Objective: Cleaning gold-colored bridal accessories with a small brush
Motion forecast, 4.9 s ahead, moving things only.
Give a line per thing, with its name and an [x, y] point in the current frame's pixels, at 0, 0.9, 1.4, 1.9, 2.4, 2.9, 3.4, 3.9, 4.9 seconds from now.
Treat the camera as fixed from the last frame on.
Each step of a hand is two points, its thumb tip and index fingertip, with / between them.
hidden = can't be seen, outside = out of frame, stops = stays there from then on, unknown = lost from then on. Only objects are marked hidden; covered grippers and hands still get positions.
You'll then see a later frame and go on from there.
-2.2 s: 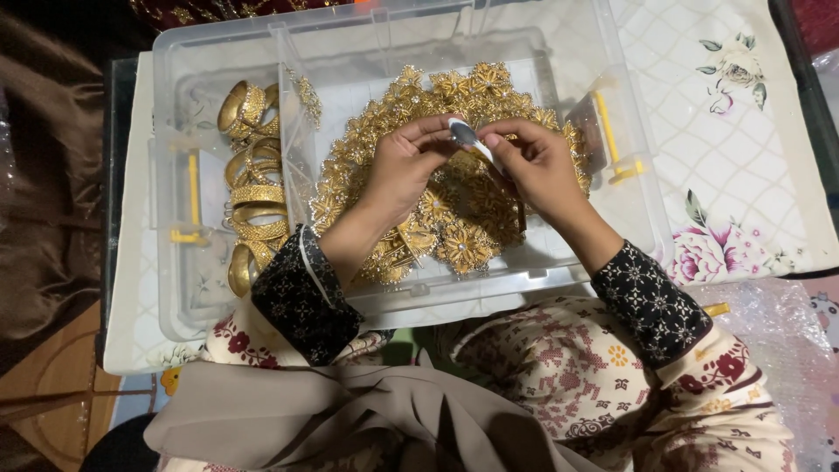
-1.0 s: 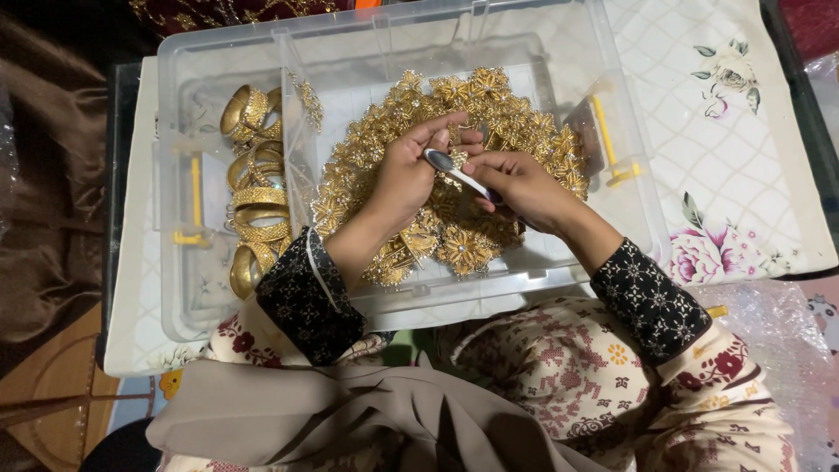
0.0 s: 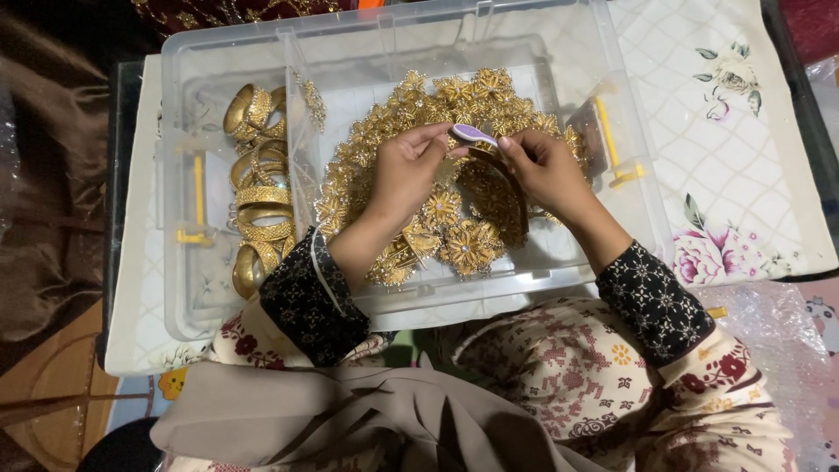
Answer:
gold leaf-shaped ornament: [451, 148] [453, 151] [451, 166] [447, 163] [451, 165] stops
right hand: [500, 145]/[502, 161] [497, 143]/[499, 152] [491, 142]/[495, 153] [485, 147]/[494, 156] [495, 139]/[503, 147] [501, 133]/[509, 142] [502, 134]/[513, 138] [488, 137]/[491, 151] [494, 141]/[500, 146]

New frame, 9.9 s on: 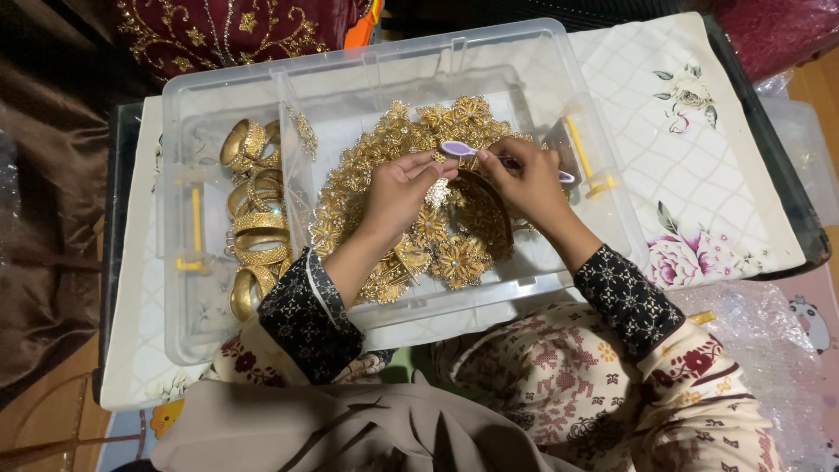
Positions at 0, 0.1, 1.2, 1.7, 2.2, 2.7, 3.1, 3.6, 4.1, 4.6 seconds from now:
purple and white toothbrush: [507, 163] [515, 158] [495, 167] [493, 169] [505, 162] [508, 147] [480, 185] [484, 181] [493, 169] [507, 158]
right hand: [483, 155]/[490, 159] [487, 151]/[496, 153] [472, 167]/[478, 168] [468, 165]/[473, 171] [477, 159]/[485, 160] [493, 145]/[488, 160] [447, 200]/[468, 208] [455, 187]/[467, 203] [465, 173]/[468, 180] [480, 164]/[495, 174]

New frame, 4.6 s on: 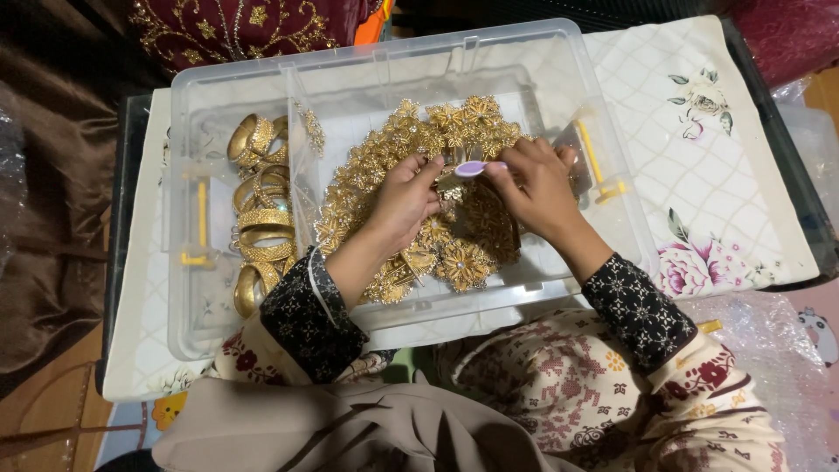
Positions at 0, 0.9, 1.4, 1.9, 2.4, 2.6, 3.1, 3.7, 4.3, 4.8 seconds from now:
purple and white toothbrush: [514, 161] [510, 169] [509, 168] [515, 167] [507, 173] [507, 176] [504, 178] [516, 161] [526, 153] [534, 151]
left hand: [438, 159]/[442, 164] [449, 164]/[456, 170] [444, 169]/[460, 167] [448, 171]/[464, 168] [446, 171]/[463, 167] [443, 168]/[461, 164] [444, 162]/[460, 159] [442, 168]/[458, 165] [441, 168]/[453, 165] [438, 169]/[450, 166]
right hand: [487, 166]/[501, 177] [472, 187]/[490, 180] [470, 188]/[489, 183] [480, 191]/[495, 181] [472, 197]/[489, 188] [474, 204]/[487, 194] [470, 201]/[484, 196] [474, 183]/[490, 171] [485, 164]/[500, 164] [488, 161]/[506, 160]

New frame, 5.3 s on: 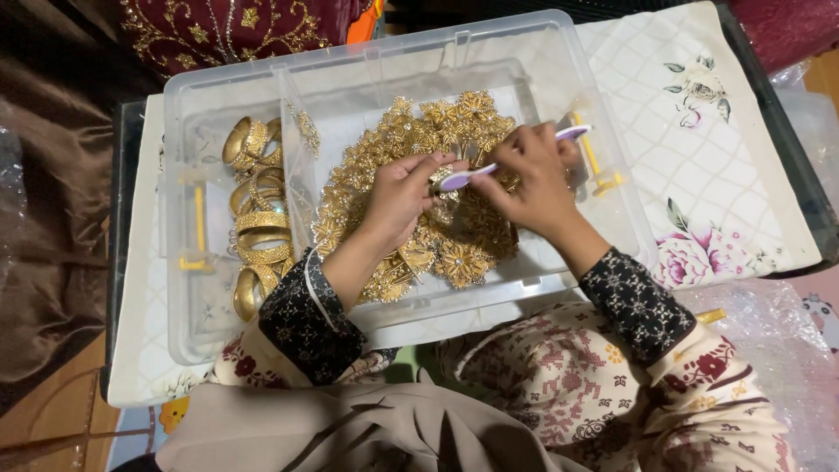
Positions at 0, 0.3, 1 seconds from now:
purple and white toothbrush: [514, 157] [528, 146] [509, 154]
right hand: [466, 181]/[490, 168] [477, 164]/[498, 158] [468, 176]/[483, 169]

